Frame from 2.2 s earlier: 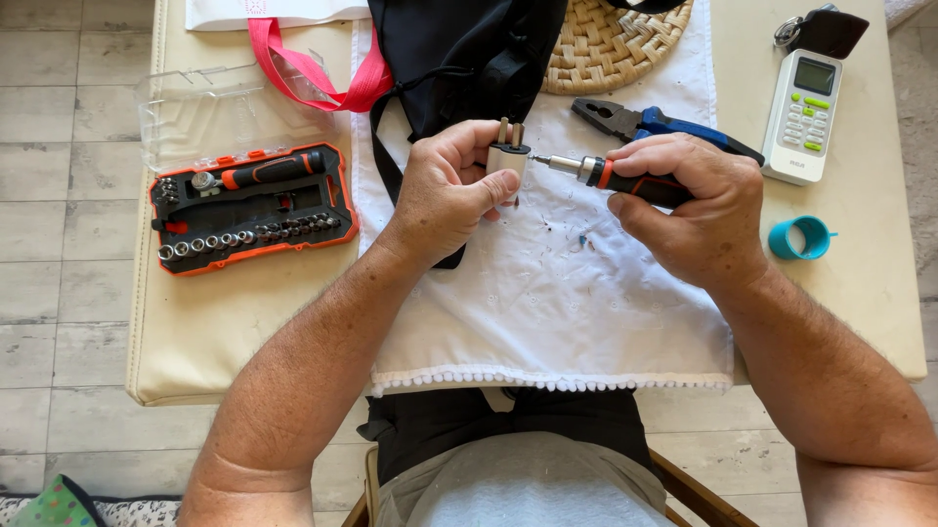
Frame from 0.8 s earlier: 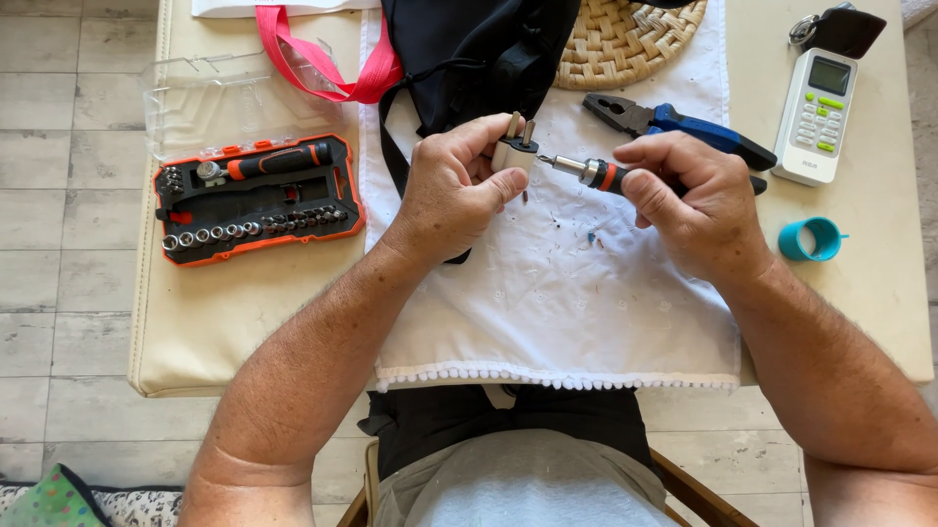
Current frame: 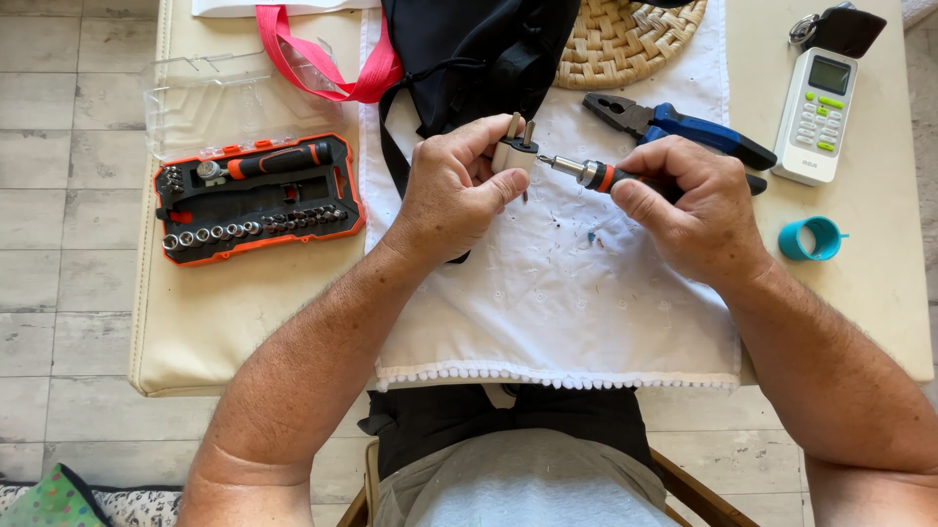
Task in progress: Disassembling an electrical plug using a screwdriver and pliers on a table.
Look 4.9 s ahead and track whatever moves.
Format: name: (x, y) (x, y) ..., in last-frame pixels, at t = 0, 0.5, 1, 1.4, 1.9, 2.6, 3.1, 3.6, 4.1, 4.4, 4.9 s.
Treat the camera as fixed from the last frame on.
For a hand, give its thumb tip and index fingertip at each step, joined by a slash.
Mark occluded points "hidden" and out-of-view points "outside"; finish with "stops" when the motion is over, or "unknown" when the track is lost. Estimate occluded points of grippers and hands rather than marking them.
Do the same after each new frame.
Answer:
right hand: (615, 181)/(622, 172) (612, 184)/(624, 172) (609, 189)/(626, 177) (601, 203)/(636, 171) (598, 202)/(631, 171) (616, 179)/(617, 180) (621, 170)/(618, 178) (624, 173)/(623, 177) (630, 167)/(625, 176) (615, 185)/(629, 170) (610, 190)/(630, 170)

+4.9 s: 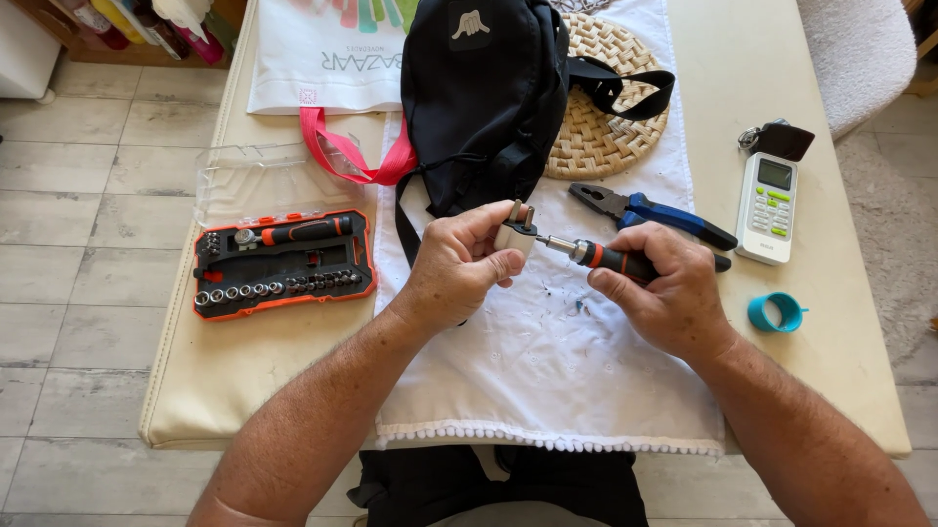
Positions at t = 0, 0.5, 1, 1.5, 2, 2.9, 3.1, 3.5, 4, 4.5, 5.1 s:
white electrical plug: (514, 237) (514, 240) (502, 257) (492, 254) (494, 255) (500, 268) (506, 271) (508, 272) (509, 269) (480, 246) (474, 219)
black and orange screwdriver: (613, 261) (607, 265) (583, 270) (585, 275) (582, 276) (585, 289) (586, 290) (578, 289) (580, 290) (574, 276) (683, 244)
left hand: (523, 255)/(527, 214) (522, 255)/(527, 218) (503, 218)/(517, 229) (486, 203)/(518, 233) (488, 206)/(518, 232) (499, 223)/(519, 246) (504, 225)/(522, 247) (508, 226)/(524, 251) (508, 225)/(523, 252) (475, 203)/(493, 218) (473, 224)/(487, 191)
right hand: (592, 265)/(609, 249) (598, 262)/(602, 271) (574, 280)/(580, 247) (571, 290)/(578, 250) (570, 289)/(576, 253) (575, 294)/(569, 273) (573, 287)/(562, 280) (585, 289)/(568, 299) (585, 285)/(569, 297) (581, 274)/(563, 275) (674, 227)/(673, 210)

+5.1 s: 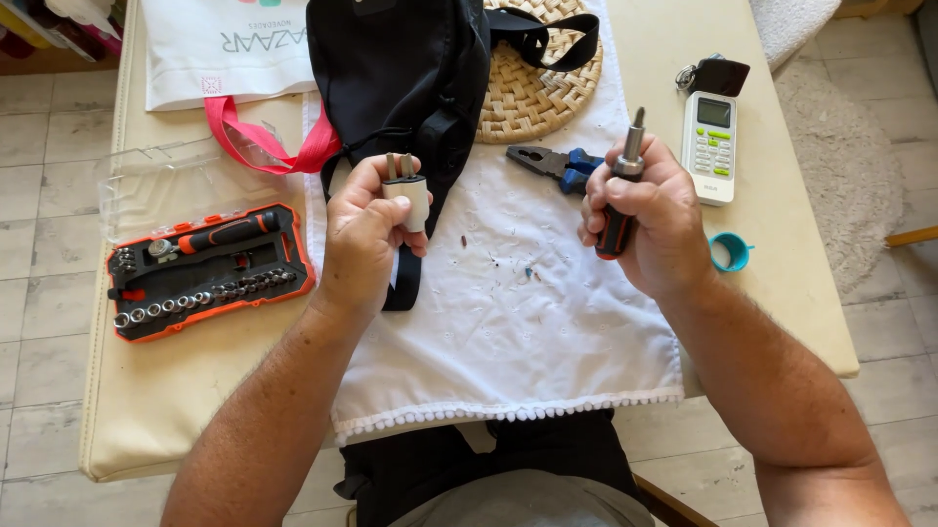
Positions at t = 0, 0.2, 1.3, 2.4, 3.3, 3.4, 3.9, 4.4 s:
white electrical plug: (406, 198) (445, 211) (496, 222) (600, 121) stops
black and orange screwdriver: (621, 198) (610, 206) (563, 236) (668, 118) (634, 154) stops
left hand: (404, 203)/(415, 166) (446, 234)/(439, 177) (479, 250)/(466, 189) (419, 198)/(413, 206) (412, 198)/(409, 202) (405, 195)/(401, 188) (408, 195)/(403, 188) (413, 200)/(407, 195)
right hand: (609, 180)/(609, 162) (551, 208)/(562, 202) (526, 228)/(534, 234) (641, 149)/(655, 124) (633, 187)/(640, 186) (627, 223)/(638, 222) (629, 234)/(638, 241) (632, 244)/(648, 253)

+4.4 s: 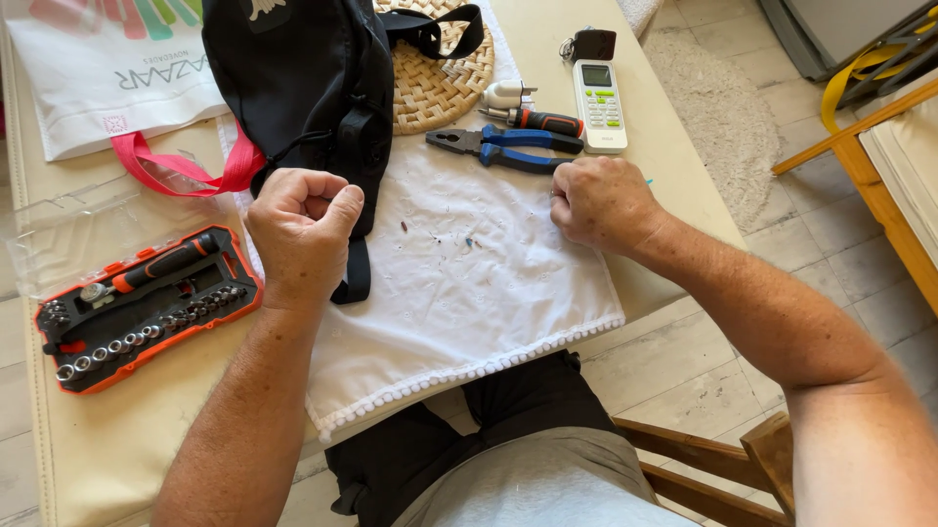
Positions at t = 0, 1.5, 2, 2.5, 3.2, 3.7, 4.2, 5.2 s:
small teal plastic cup: hidden (624, 153) (529, 13) outside outside hidden hidden hidden
left hand: (349, 190)/(342, 187) (369, 194)/(361, 206) (363, 192)/(356, 211) (360, 191)/(351, 184) (352, 188)/(338, 170) (340, 167)/(393, 192) (326, 170)/(413, 194) (308, 174)/(425, 191)
right hand: (556, 197)/(571, 203) (612, 177)/(620, 148) (521, 26)/outside (592, 1)/outside (481, 224)/(472, 218) (476, 242)/(462, 242) (477, 249)/(475, 245) (379, 226)/(380, 237)

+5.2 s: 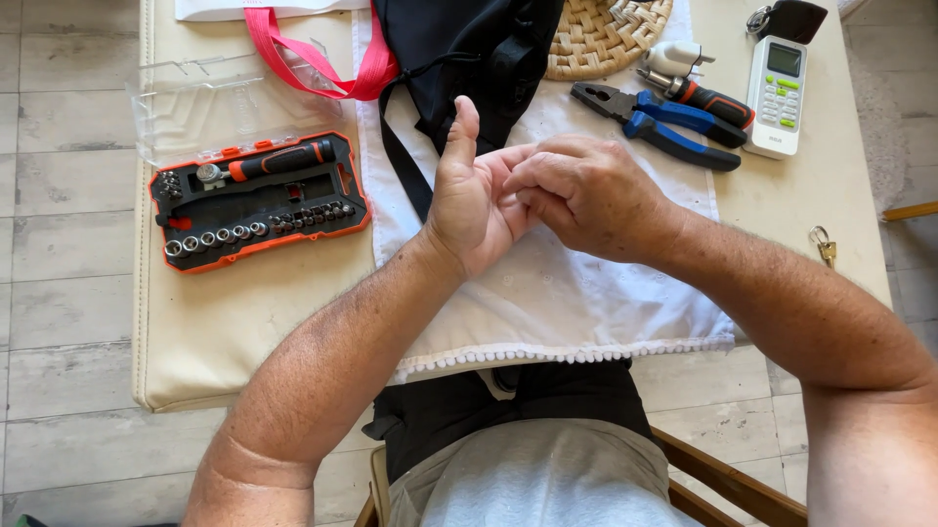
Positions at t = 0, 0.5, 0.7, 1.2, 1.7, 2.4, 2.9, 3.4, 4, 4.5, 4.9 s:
brown wire insulation scrap: (526, 184) (526, 184) (526, 184) (526, 184) (526, 184) (526, 184) (526, 184) hidden hidden (489, 284) (489, 286)
blue wire insulation scrap: (586, 225) (587, 225) (587, 225) (588, 239) hidden hidden (653, 347) stops
left hand: (459, 102)/(577, 153) (423, 78)/(551, 106) (391, 134)/(543, 113) (412, 269)/(522, 216) (414, 272)/(521, 219) (403, 275)/(526, 215) (412, 280)/(519, 223) (413, 289)/(508, 222) (410, 286)/(506, 221) stops
right hand: (520, 180)/(516, 192) (605, 204)/(604, 200) (600, 224)/(593, 215) (589, 235)/(583, 218) (579, 238)/(594, 227) (507, 302)/(515, 294) (578, 171)/(571, 171) (536, 189)/(532, 196) (546, 188)/(554, 190) (526, 242)/(522, 238) (564, 203)/(554, 193)

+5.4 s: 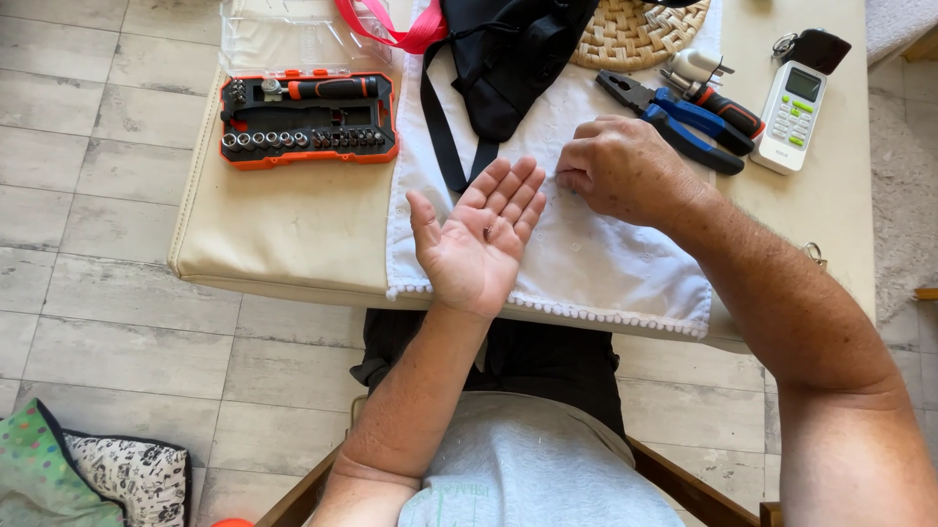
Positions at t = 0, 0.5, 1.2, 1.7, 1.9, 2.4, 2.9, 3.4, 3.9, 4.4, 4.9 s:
brown wire insulation scrap: (485, 234) (485, 233) (485, 233) (483, 235) (482, 236) (470, 245) stops
left hand: (407, 195)/(504, 159) (409, 193)/(503, 158) (406, 193)/(502, 160) (404, 194)/(501, 159) (401, 196)/(499, 161) (392, 202)/(487, 171) stops
right hand: (554, 176)/(552, 164) (544, 174)/(554, 170) (557, 177)/(556, 168) (551, 207)/(546, 198) (551, 208)/(555, 198) (567, 175)/(578, 175) (544, 205)/(547, 197) (545, 207)/(561, 196) (487, 210)/(494, 209) (476, 218)/(475, 222) (547, 201)/(542, 189)

